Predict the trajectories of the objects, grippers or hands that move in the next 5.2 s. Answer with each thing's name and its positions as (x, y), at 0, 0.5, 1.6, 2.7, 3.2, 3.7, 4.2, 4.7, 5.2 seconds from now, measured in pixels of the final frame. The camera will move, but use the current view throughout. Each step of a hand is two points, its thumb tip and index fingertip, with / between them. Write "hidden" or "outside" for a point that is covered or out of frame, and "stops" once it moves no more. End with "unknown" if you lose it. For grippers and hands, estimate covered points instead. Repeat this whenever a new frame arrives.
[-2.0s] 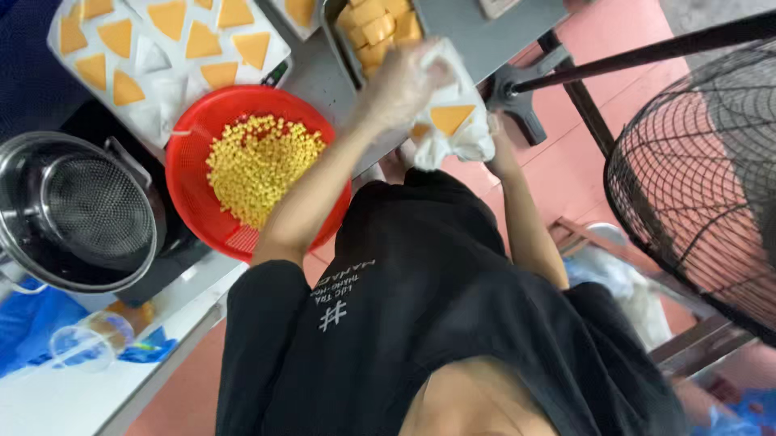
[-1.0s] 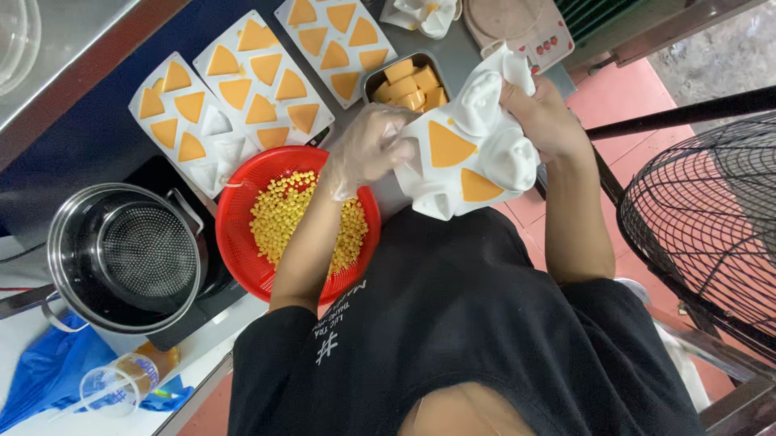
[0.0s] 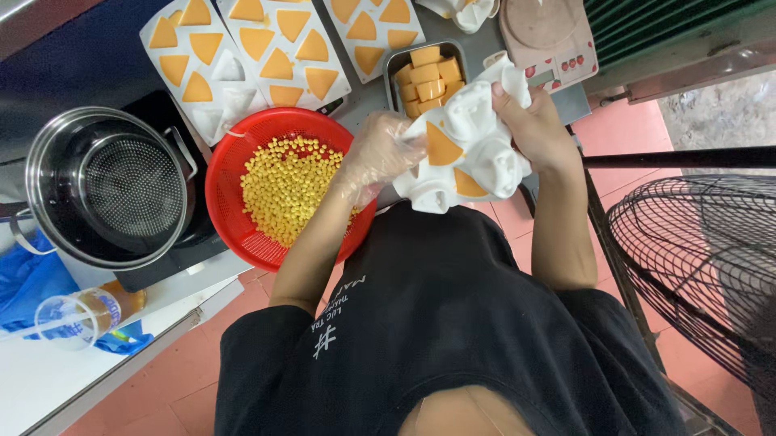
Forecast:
white silicone wedge mold: (463, 139) (437, 162) (508, 200) (534, 210) (537, 208) (519, 195) (519, 194) (527, 170) (504, 165)
orange pudding wedge: (468, 184) (437, 184) (481, 218) (508, 218) (511, 216) (494, 205) (492, 203) (497, 186) (479, 196)
left hand: (426, 142)/(421, 152) (410, 134)/(425, 126) (441, 158)/(438, 124) (473, 134)/(466, 115) (484, 133)/(474, 114) (425, 146)/(437, 133) (420, 154)/(438, 155) (412, 155)/(406, 146) (478, 186)/(491, 157)
right hand: (498, 93)/(489, 103) (472, 143)/(459, 121) (521, 216)/(515, 175) (548, 220)/(543, 191) (549, 216)/(546, 191) (531, 201)/(524, 179) (531, 198)/(528, 172) (555, 201)/(553, 149) (553, 160)/(519, 129)

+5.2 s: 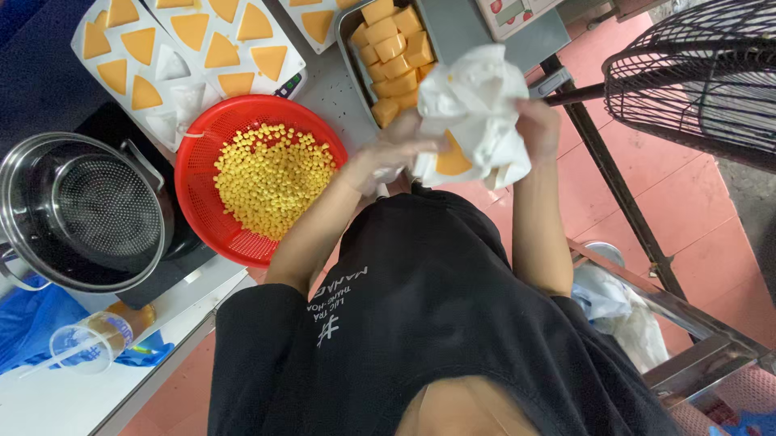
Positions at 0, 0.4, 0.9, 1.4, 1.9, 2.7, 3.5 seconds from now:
white silicone wedge mold: (473, 119) (437, 99) (406, 81) (399, 79) (415, 69) stops
orange pudding wedge: (452, 156) (430, 121) (422, 108) (415, 103) (429, 94) (434, 95) (446, 76)
left hand: (447, 146)/(459, 112) (415, 123)/(426, 116) (403, 110)/(411, 97) (403, 114)/(404, 96) (413, 99)/(414, 94) (403, 96)/(414, 88) (410, 99)/(427, 86)
right hand: (524, 103)/(485, 75) (539, 80)/(480, 67) (453, 107)/(440, 111) (442, 97)/(438, 97) (458, 91)/(454, 95) (469, 97)/(461, 103) (477, 88)/(461, 85)

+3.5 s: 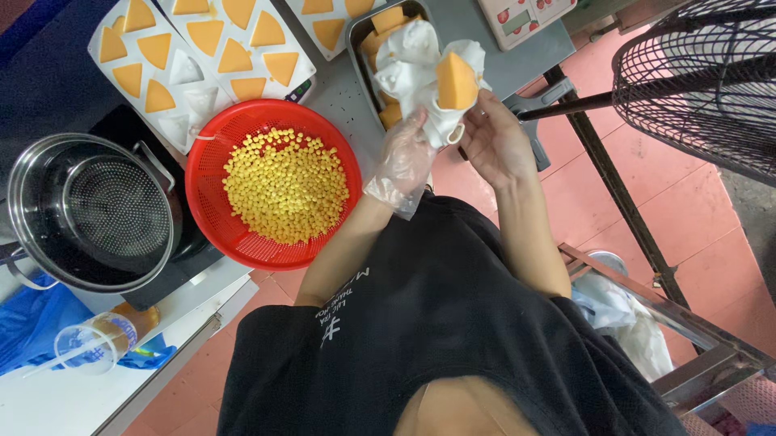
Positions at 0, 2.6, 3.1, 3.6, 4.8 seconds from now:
white silicone wedge mold: (428, 79) hidden hidden outside outside
white silicone wedge mold: (332, 21) (332, 21) (332, 21) (332, 21) outside
left hand: (421, 104)/(437, 91) (401, 103)/(415, 83) (389, 73)/(394, 81) outside outside

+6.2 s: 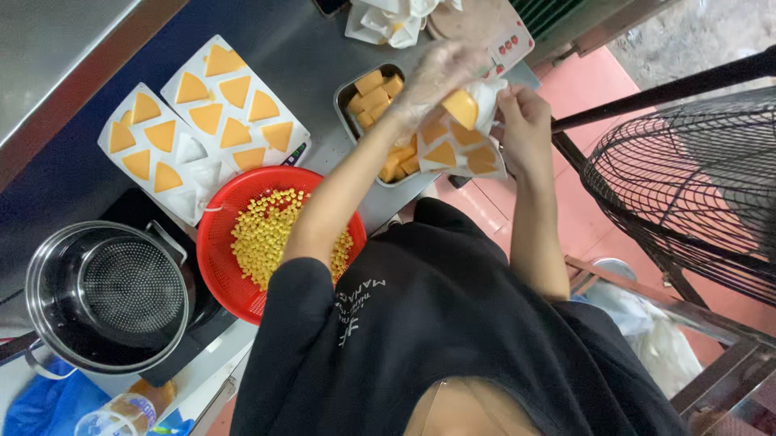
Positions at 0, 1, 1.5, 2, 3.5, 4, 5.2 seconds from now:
white silicone wedge mold: (464, 131) (477, 129) (475, 117) (466, 94) (470, 136) (449, 143) (492, 125)
orange pudding wedge: (460, 108) (362, 116) hidden hidden hidden hidden hidden
orange pudding wedge: hidden (462, 102) (461, 96) (448, 83) (454, 129) (425, 130) (352, 86)
left hand: (479, 56)/(478, 56) (351, 111)/(369, 95) (359, 119)/(365, 121) (373, 96)/(367, 79) (437, 95)/(446, 106) (396, 102)/(414, 120) (365, 87)/(347, 69)
right hand: (506, 85)/(494, 89) (534, 93)/(511, 79) (539, 75)/(515, 72) (522, 56)/(506, 56) (492, 112)/(477, 117) (464, 105)/(451, 113) (527, 104)/(521, 88)

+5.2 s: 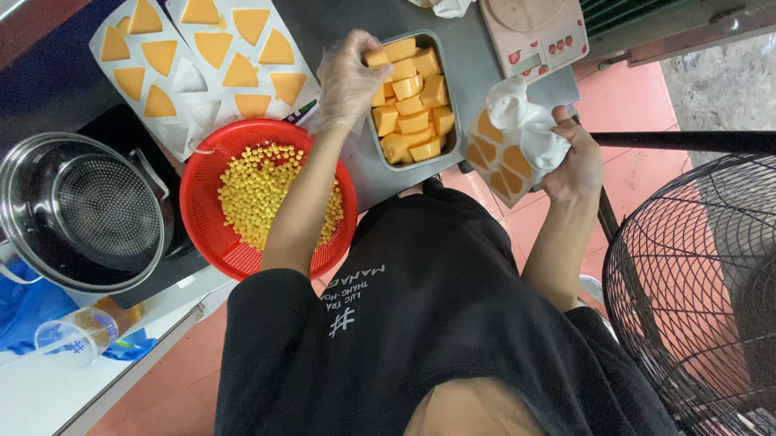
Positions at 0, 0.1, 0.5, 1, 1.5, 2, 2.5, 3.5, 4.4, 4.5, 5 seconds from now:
white silicone wedge mold: (515, 139) (517, 136) (518, 139) (522, 139) (522, 137) (525, 149) (529, 160) (525, 174) (428, 153) (441, 148) (464, 161)
orange pudding wedge: hidden hidden hidden hidden hidden hidden hidden hidden (451, 115) (453, 116) (447, 91)
left hand: (392, 62)/(376, 37) (390, 66)/(386, 43) (388, 70)/(393, 33) (389, 90)/(394, 49) (383, 62)/(394, 39) (437, 75)/(416, 90) (452, 146)/(448, 127) (460, 136)/(461, 109) (435, 88)/(434, 100) (433, 78)/(432, 74) (460, 108)/(465, 97)
right hand: (558, 127)/(557, 108) (561, 128)/(560, 107) (566, 126)/(566, 110) (571, 127)/(572, 109) (572, 128)/(574, 109) (573, 139)/(577, 121) (574, 154)/(578, 130) (575, 171)/(573, 144) (488, 118)/(466, 120) (488, 116)/(469, 124) (498, 134)/(473, 133)

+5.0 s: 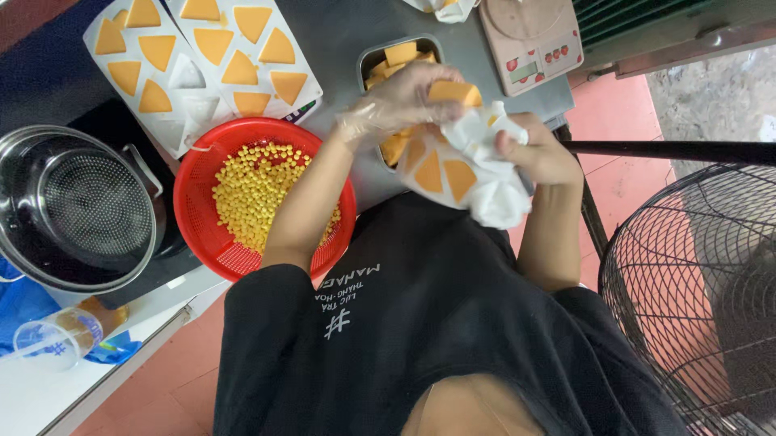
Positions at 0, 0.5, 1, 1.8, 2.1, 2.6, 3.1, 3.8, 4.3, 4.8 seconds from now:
white silicone wedge mold: (467, 163) (506, 140) (539, 142) (531, 145) (512, 136) (472, 109) (436, 128) (467, 139) (468, 161) (499, 161)
orange pudding wedge: (453, 93) (442, 109) (407, 117) (402, 126) hidden hidden hidden hidden hidden hidden
orange pudding wedge: hidden hidden (497, 93) (488, 95) (467, 87) (448, 60) (446, 109) (463, 105) (429, 126) (390, 111)
left hand: (466, 110)/(470, 100) (438, 126)/(464, 89) (394, 141)/(413, 127) (394, 127)/(408, 113) (436, 90)/(457, 96) (432, 72)/(433, 76) (422, 86)/(416, 104) (443, 119)/(453, 78) (425, 112)/(448, 95) (374, 107)/(405, 95)
right hand: (502, 137)/(476, 136) (605, 89)/(540, 92) (663, 106)/(588, 112) (647, 112)/(568, 108) (639, 129)/(560, 111) (573, 135)/(507, 128) (480, 106)/(475, 109) (499, 120)/(485, 124) (518, 137)/(504, 145) (557, 140)/(538, 145)

